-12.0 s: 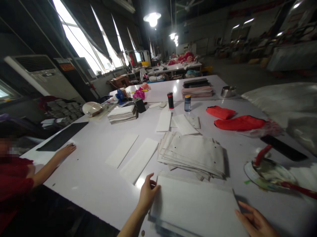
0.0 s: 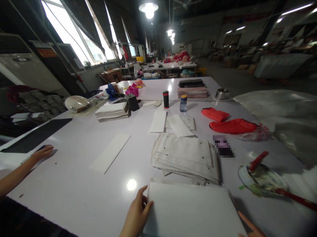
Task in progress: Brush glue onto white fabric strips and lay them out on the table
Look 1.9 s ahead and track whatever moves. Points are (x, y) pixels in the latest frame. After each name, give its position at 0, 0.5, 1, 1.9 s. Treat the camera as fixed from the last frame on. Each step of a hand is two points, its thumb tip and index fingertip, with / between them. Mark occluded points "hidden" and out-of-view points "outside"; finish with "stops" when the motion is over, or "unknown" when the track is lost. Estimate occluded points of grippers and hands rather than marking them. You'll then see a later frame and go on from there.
left hand: (151, 200)/(148, 189) (153, 202)/(150, 200) (154, 202)/(151, 200) (155, 207)/(164, 199)

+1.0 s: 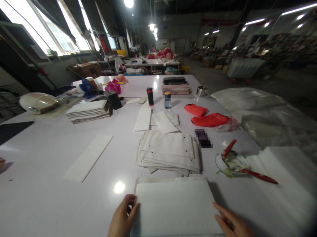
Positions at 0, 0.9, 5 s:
white rectangular strip: (90, 157) (90, 157) (74, 156)
left hand: (139, 203)/(136, 200) (140, 207)/(150, 197) (44, 171)/(47, 169)

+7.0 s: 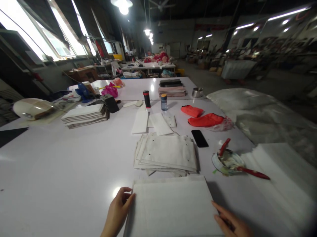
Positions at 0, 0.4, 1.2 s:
left hand: (134, 193)/(131, 193) (134, 193)/(130, 192) (162, 217)/(162, 193)
right hand: (216, 217)/(211, 204) (214, 215)/(210, 202) (209, 210)/(206, 198)

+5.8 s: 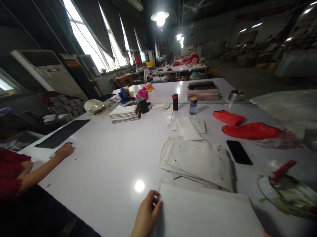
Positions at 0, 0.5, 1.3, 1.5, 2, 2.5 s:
white rectangular strip: (206, 214) (205, 221) (203, 218) stops
left hand: (161, 201)/(160, 198) (164, 199)/(160, 198) (203, 233)/(204, 205) (202, 233)/(204, 205) (185, 214)/(187, 193) (166, 159)/(168, 156)

